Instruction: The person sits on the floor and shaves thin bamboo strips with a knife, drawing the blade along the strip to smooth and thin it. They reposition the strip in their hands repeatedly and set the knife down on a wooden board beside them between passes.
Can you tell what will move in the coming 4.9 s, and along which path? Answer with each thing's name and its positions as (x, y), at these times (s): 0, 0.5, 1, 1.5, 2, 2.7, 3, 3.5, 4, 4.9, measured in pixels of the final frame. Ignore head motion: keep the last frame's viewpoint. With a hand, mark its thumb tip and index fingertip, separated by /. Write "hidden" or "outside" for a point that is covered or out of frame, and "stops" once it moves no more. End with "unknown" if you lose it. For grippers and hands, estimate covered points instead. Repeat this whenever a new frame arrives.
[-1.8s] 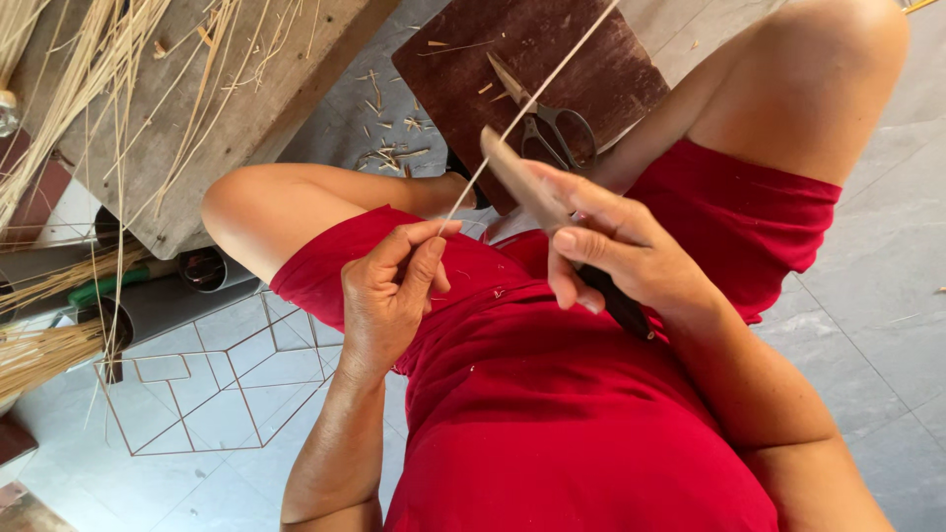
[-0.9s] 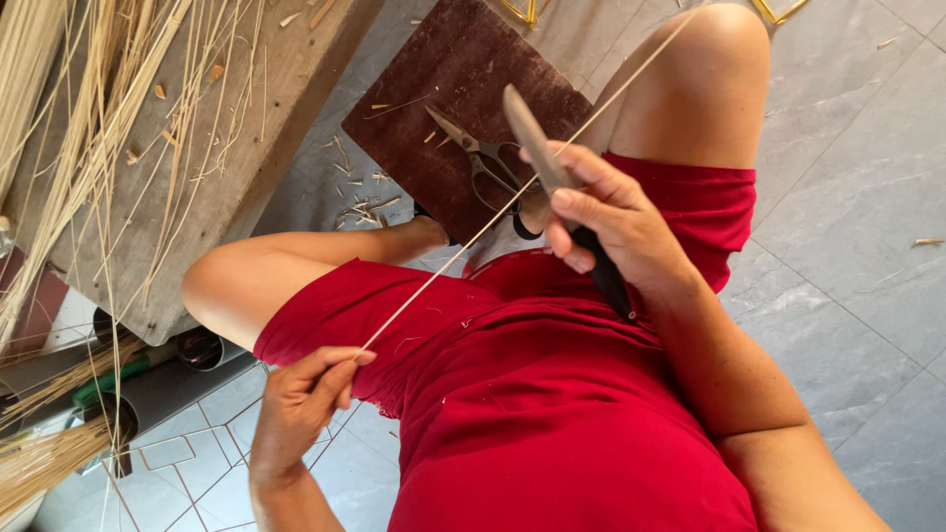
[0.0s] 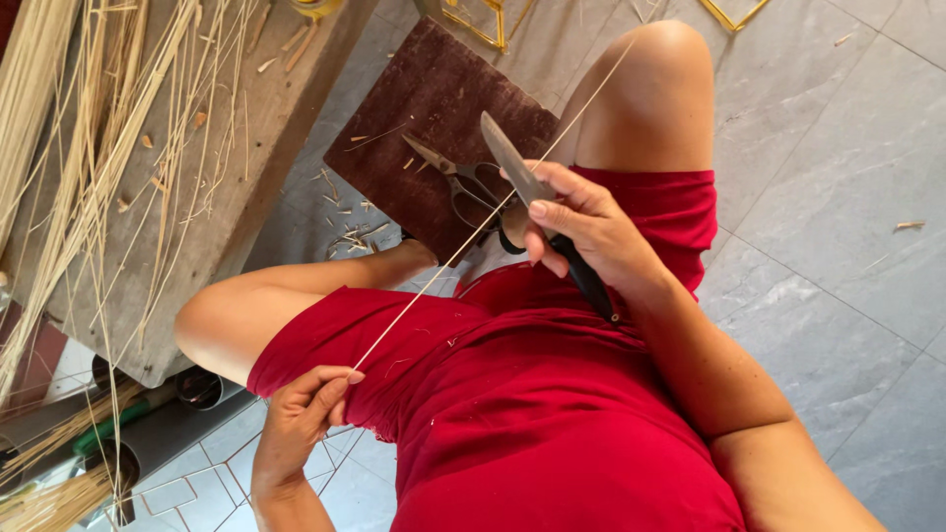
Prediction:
knife with black and red handle: (547, 216) (554, 216) (526, 183) (481, 131) (480, 98) (473, 114) stops
thin bamboo strip: (503, 204) (500, 206) (486, 175) (316, 77) (346, 92) (368, 88) (376, 87) (406, 86) (448, 122) (375, 98)
dark-handled metal scissors: (457, 176) (457, 176) (457, 176) (457, 176) (457, 176) (457, 176) (460, 169) (542, 99) (519, 103) (441, 171)
left hand: (344, 381)/(359, 375) (359, 372)/(374, 349) (427, 280)/(424, 237) (337, 223)/(351, 211) (347, 231)/(363, 220) (356, 235)/(372, 225) (359, 237)/(376, 229) (367, 239)/(384, 231) (382, 248)/(399, 242) (364, 216)/(380, 202)
right hand: (536, 204)/(508, 175) (544, 204)/(516, 170) (518, 177)/(485, 145) (462, 127)/(447, 118) (458, 86)/(450, 48) (473, 187)/(450, 145) (482, 189)/(461, 140) (525, 132)/(524, 83) (519, 142)/(507, 99) (443, 195)/(434, 144)

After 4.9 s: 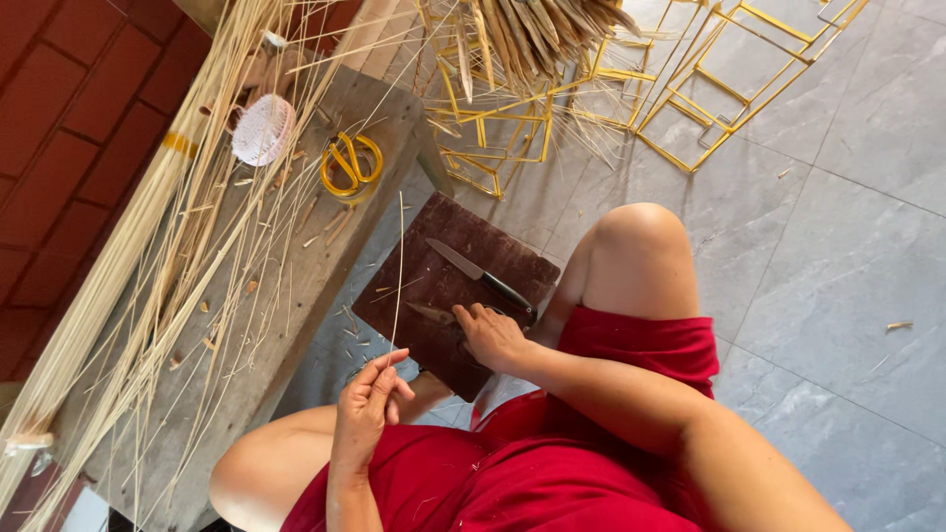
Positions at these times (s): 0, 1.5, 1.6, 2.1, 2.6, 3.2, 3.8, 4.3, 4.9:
knife with black and red handle: (480, 275) (471, 285) (477, 317) (492, 356) (488, 366) (496, 379) (512, 349) (531, 355) (504, 363)
thin bamboo strip: (401, 269) (351, 260) (365, 274) (483, 280) (500, 277) (491, 268) (510, 283) (499, 270) (512, 275)
left hand: (391, 369)/(405, 354) (369, 385)/(384, 369) (376, 386)/(390, 369) (428, 407)/(440, 390) (427, 416)/(436, 399) (426, 403)/(437, 387) (430, 416)/(440, 401) (430, 406)/(442, 391) (439, 409)/(450, 398)
right hand: (459, 341)/(449, 298) (463, 283)/(460, 284) (470, 317)/(454, 301) (491, 362)/(460, 319) (493, 366)/(465, 330) (502, 372)/(468, 330) (511, 344)/(483, 313) (531, 344)/(503, 297) (503, 354)/(475, 323)

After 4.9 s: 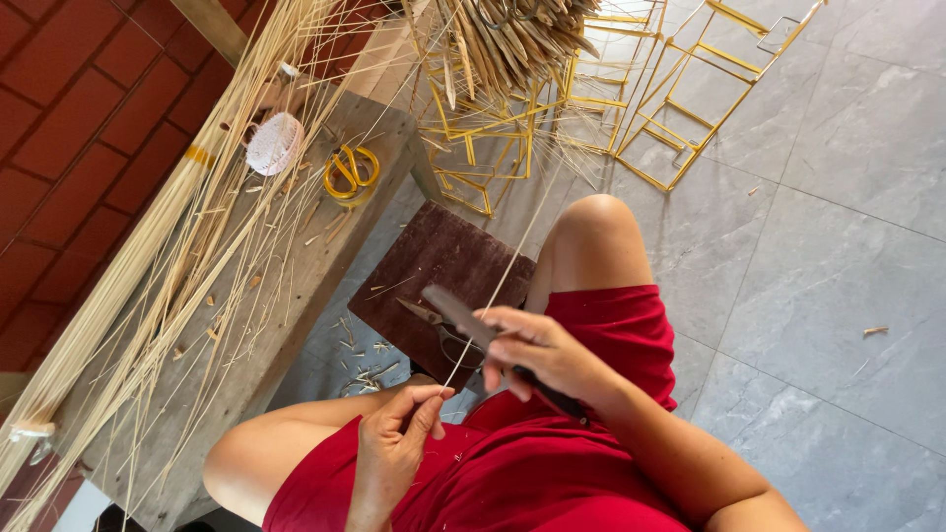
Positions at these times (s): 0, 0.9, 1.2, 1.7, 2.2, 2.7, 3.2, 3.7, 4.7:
knife with black and red handle: (500, 350) (513, 345) (530, 318) (516, 339) (528, 323) (498, 357) (530, 321) (500, 359) (491, 376)
thin bamboo strip: (507, 272) (513, 279) (515, 284) (517, 292) (527, 277) (529, 260) (538, 254) (530, 255) (517, 256)
left hand: (437, 400)/(448, 391) (435, 399)/(448, 387) (432, 402)/(442, 391) (433, 400)/(446, 389) (434, 401)/(444, 390) (442, 390)/(453, 376) (437, 400)/(447, 387) (438, 394)/(447, 379) (444, 385)/(451, 367)
right hand: (498, 343)/(473, 316) (508, 338)/(482, 312) (524, 313)/(499, 291) (505, 332)/(480, 318) (522, 312)/(499, 297) (488, 354)/(464, 331) (522, 312)/(498, 298) (489, 353)/(463, 329) (478, 371)/(451, 348)

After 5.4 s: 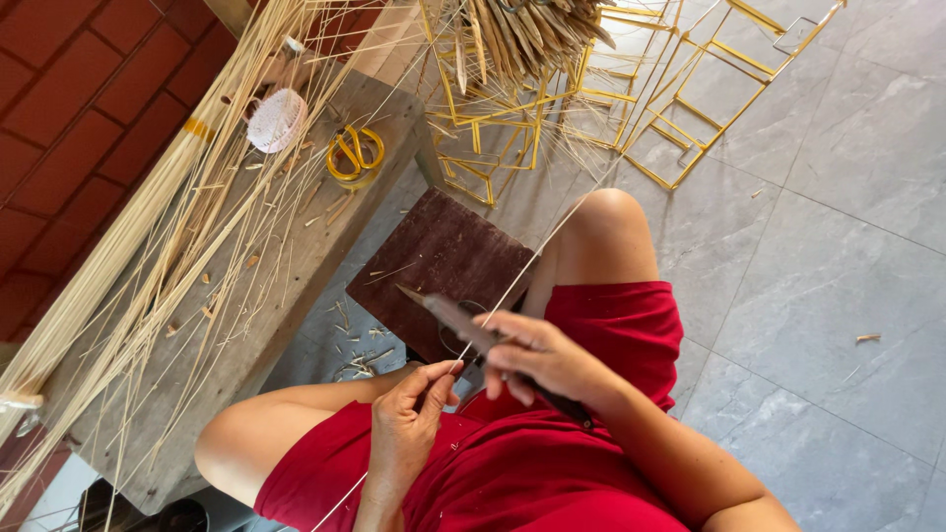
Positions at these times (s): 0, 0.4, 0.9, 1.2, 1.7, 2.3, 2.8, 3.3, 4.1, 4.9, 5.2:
knife with black and red handle: (503, 358) (496, 369) (500, 373) (514, 346) (540, 311) (507, 357) (543, 310) (504, 354) (516, 332) (496, 354) (491, 365)
thin bamboo strip: (532, 260) (534, 255) (543, 247) (550, 244) (553, 243) (534, 246) (566, 228) (536, 240) (543, 230) stops
left hand: (448, 379)/(455, 362) (449, 379)/(457, 367) (451, 378)/(460, 366) (442, 384)/(452, 373) (435, 389)/(448, 386) (447, 381)/(459, 373) (443, 387)/(459, 384) (442, 384)/(456, 379) stops
right hand: (499, 347)/(475, 322) (490, 356)/(467, 336) (496, 357)/(466, 328) (500, 338)/(475, 315) (530, 301)/(505, 279) (499, 347)/(474, 322) (534, 304)/(509, 278) (496, 343)/(472, 322) (498, 328)/(478, 309) (483, 346)/(462, 327) (485, 350)/(463, 333)

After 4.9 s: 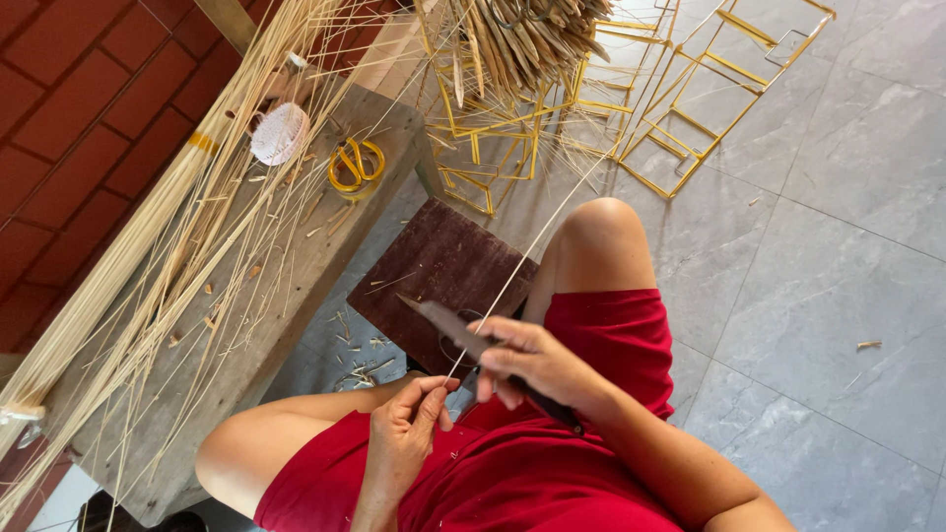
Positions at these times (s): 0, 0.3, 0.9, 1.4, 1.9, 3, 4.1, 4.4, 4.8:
thin bamboo strip: (541, 233) (539, 240) (543, 237) (542, 232) (539, 229) (560, 214) (572, 194) (564, 192) (563, 193)
left hand: (442, 389)/(456, 381) (443, 393)/(456, 385) (442, 393)/(455, 387) (442, 390)/(455, 384) (444, 387)/(457, 378) (452, 380)/(464, 373) (454, 365)/(462, 357) (459, 353)/(466, 349) (459, 350)/(468, 351)
right hand: (485, 355)/(464, 337) (487, 360)/(465, 343) (497, 339)/(475, 329) (496, 341)/(471, 325) (484, 362)/(453, 352) (490, 353)/(452, 343) (488, 332)/(461, 322) (480, 342)/(453, 325) (481, 343)/(454, 331)

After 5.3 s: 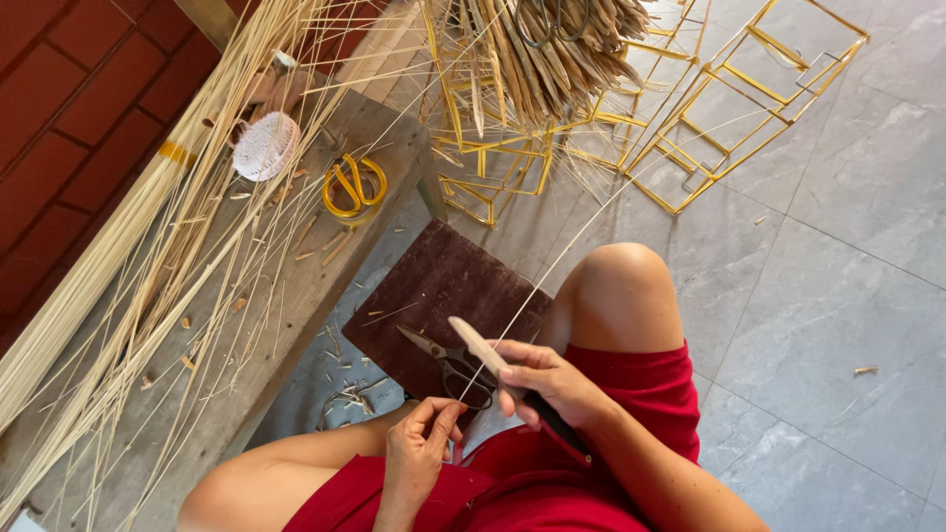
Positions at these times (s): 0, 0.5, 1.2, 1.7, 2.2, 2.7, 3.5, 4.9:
knife with black and red handle: (517, 386) (584, 315) (671, 209) (599, 241) (581, 257) (582, 257) (585, 260) (561, 270)
thin bamboo strip: (590, 222) (572, 268) (267, 263) outside hidden hidden hidden hidden
left hand: (455, 408)/(464, 408) (398, 451)/(411, 448) outside/(24, 530) outside unknown
right hand: (507, 367)/(479, 347) (576, 289)/(559, 266) (671, 203)/(656, 181) (590, 221)/(569, 200) (566, 241)/(549, 219) (571, 241)/(551, 224) (573, 244)/(555, 228) (550, 248)/(530, 235)

